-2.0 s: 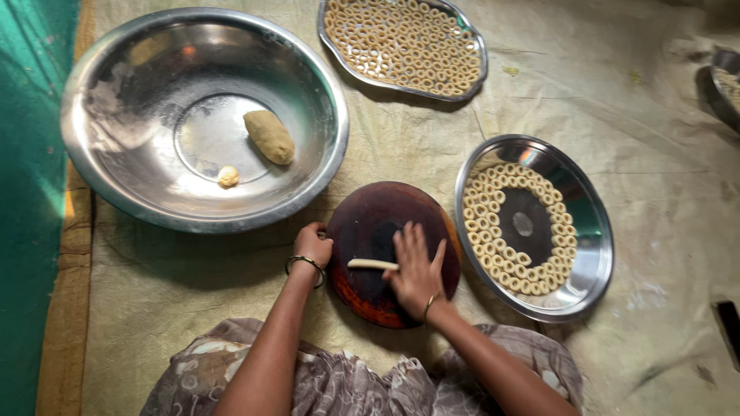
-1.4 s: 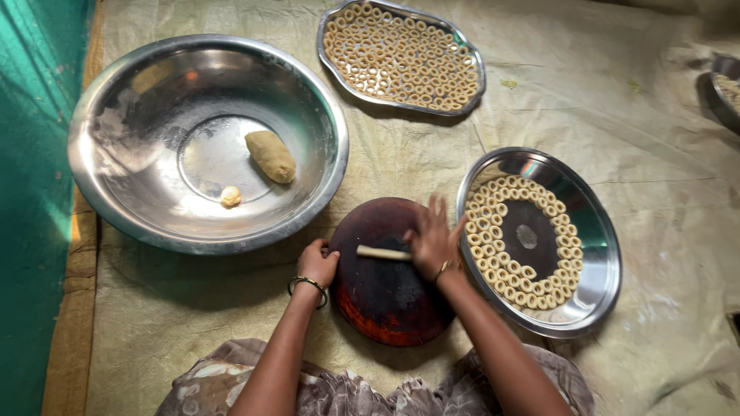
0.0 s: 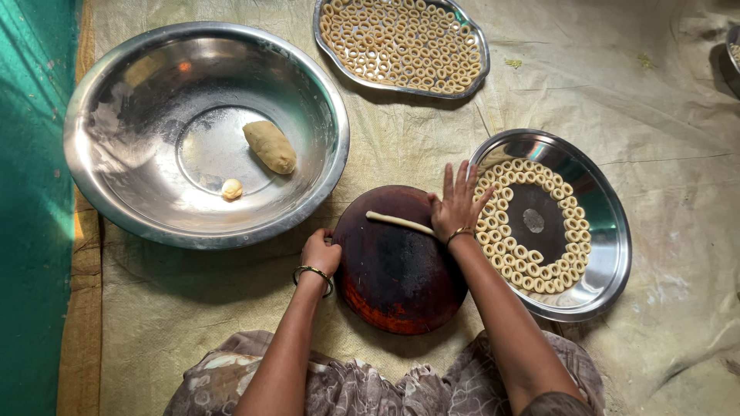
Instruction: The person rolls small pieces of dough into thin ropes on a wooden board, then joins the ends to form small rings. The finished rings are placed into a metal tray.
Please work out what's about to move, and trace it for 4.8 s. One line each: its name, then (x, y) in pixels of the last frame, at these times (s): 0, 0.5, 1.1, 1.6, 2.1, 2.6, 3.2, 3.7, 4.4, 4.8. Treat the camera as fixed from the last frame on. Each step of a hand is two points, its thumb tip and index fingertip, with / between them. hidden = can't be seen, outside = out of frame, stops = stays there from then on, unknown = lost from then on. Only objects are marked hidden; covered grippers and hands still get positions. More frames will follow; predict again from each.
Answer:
thin dough rope: (407, 224) (397, 271) (400, 251) (402, 239) (397, 290) (401, 259) (403, 275) (405, 277) (410, 265) (408, 288)
left hand: (334, 249)/(334, 236) (330, 245)/(331, 231) (332, 246)/(332, 234) (330, 246)/(330, 234) (336, 236)/(331, 234) (339, 233)/(329, 235) (337, 223)/(335, 237) stops
right hand: (430, 193)/(451, 162) (402, 282)/(420, 244) (420, 228)/(435, 194) (422, 214)/(439, 184) (406, 296)/(423, 255) (386, 229)/(406, 197) (377, 273)/(387, 230) (362, 279)/(379, 240) (360, 266)/(382, 217) (355, 324)/(374, 272)

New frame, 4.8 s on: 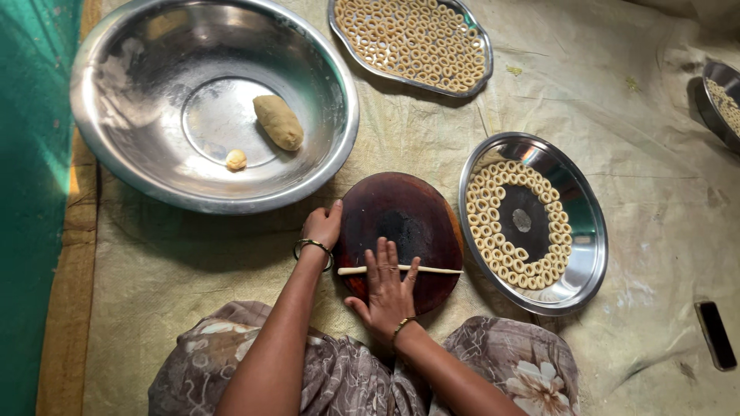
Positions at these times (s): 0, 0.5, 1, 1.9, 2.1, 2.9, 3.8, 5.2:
thin dough rope: (400, 268) (405, 228) (396, 259) (400, 235) (397, 251) (398, 237) (398, 246) (389, 226)
left hand: (338, 202)/(333, 217) (341, 199)/(334, 218) (326, 195)/(337, 210) (318, 194)/(328, 211) (314, 194)/(313, 193) (325, 196)/(319, 193) (327, 197)/(322, 199) (320, 195)/(308, 200)
right hand: (345, 299)/(370, 249) (359, 173)/(393, 150) (331, 261)/(350, 217) (333, 185)/(355, 155) (322, 236)/(334, 201) (337, 186)/(354, 153) (340, 217)/(362, 183) (382, 181)/(403, 154)

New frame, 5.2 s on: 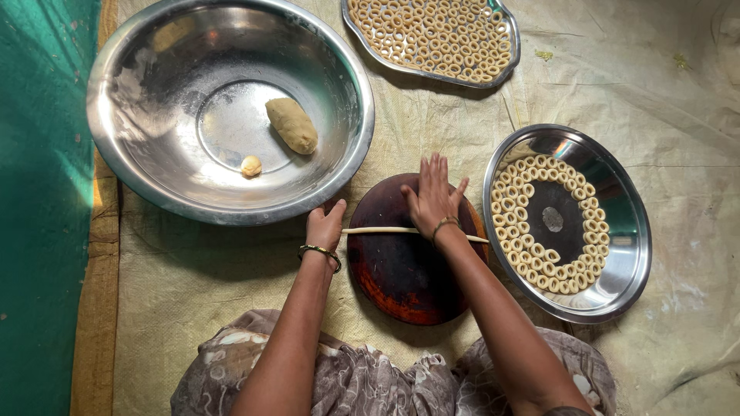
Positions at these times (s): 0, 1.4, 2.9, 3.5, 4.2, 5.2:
thin dough rope: (413, 230) (416, 249) (405, 258) (408, 223) stops
left hand: (343, 201)/(331, 206) (339, 200)/(341, 206) (343, 264)/(340, 233) (344, 227)/(345, 204) (350, 208)/(345, 199) (358, 209)/(352, 205)
right hand: (404, 184)/(426, 156) (424, 252)/(438, 213) (458, 264)/(461, 252) (472, 232)/(473, 229) (427, 238)/(446, 207) (419, 222)/(431, 192)

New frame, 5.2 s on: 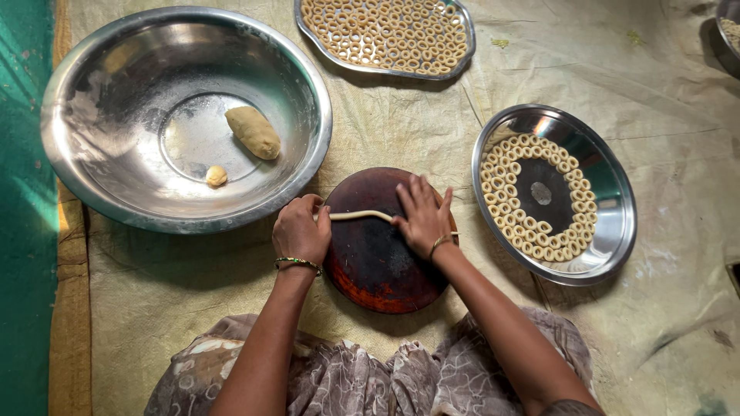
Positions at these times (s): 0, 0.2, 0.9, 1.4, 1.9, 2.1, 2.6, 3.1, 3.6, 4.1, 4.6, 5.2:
thin dough rope: (379, 215) (379, 223) (380, 231) (382, 235) (381, 234) (384, 220) (381, 238) (381, 238) (381, 234) (382, 228) (383, 237) (385, 236)
right hand: (393, 215)/(403, 184) (389, 247)/(398, 210) (427, 232)/(428, 217) (447, 224)/(451, 216) (384, 222)/(394, 194) (387, 191)/(400, 164) (415, 231)/(428, 197) (438, 255)/(462, 220) (443, 254)/(464, 221) (437, 253)/(455, 218) (447, 262)/(465, 225) (407, 264)/(426, 226)

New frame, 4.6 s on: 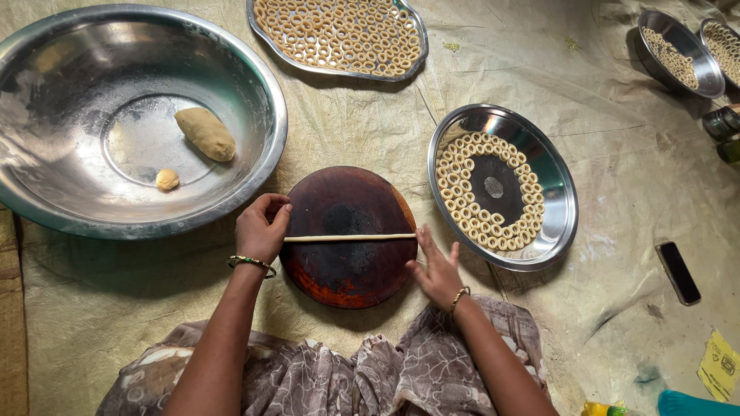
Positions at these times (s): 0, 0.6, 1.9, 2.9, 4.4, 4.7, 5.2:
right hand: (411, 259)/(428, 222) (373, 263)/(391, 225) (347, 269)/(357, 228) (333, 287)/(346, 240) (325, 311)/(336, 260) (311, 269)/(326, 222) (313, 301)/(324, 250)

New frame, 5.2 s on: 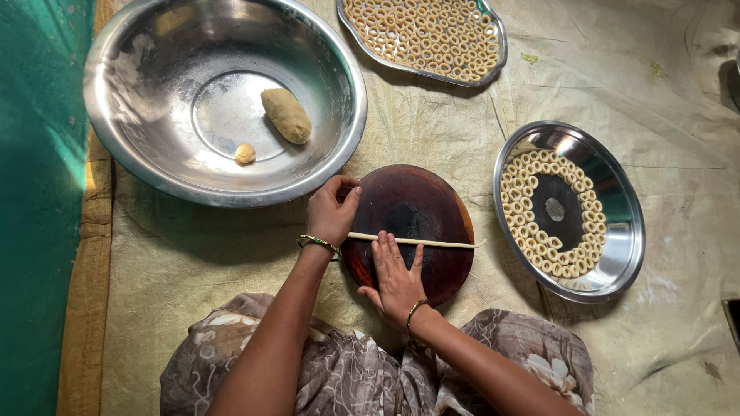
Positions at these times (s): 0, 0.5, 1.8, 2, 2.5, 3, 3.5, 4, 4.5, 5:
left hand: (358, 189)/(356, 187) (358, 189)/(356, 185) (373, 205)/(368, 197) (397, 231)/(392, 222) (429, 263)/(435, 236) (448, 252)/(446, 249) (440, 241)/(442, 237) (443, 230)/(443, 230) (447, 228)/(449, 229) (449, 231)/(448, 233)
right hand: (359, 287)/(378, 240) (337, 257)/(357, 215) (427, 257)/(445, 228) (473, 254)/(479, 234) (469, 251)/(469, 242) (481, 244)/(476, 234) (486, 244)/(482, 232) (482, 245)/(476, 231) (457, 245)/(461, 242) (448, 245)/(455, 247)

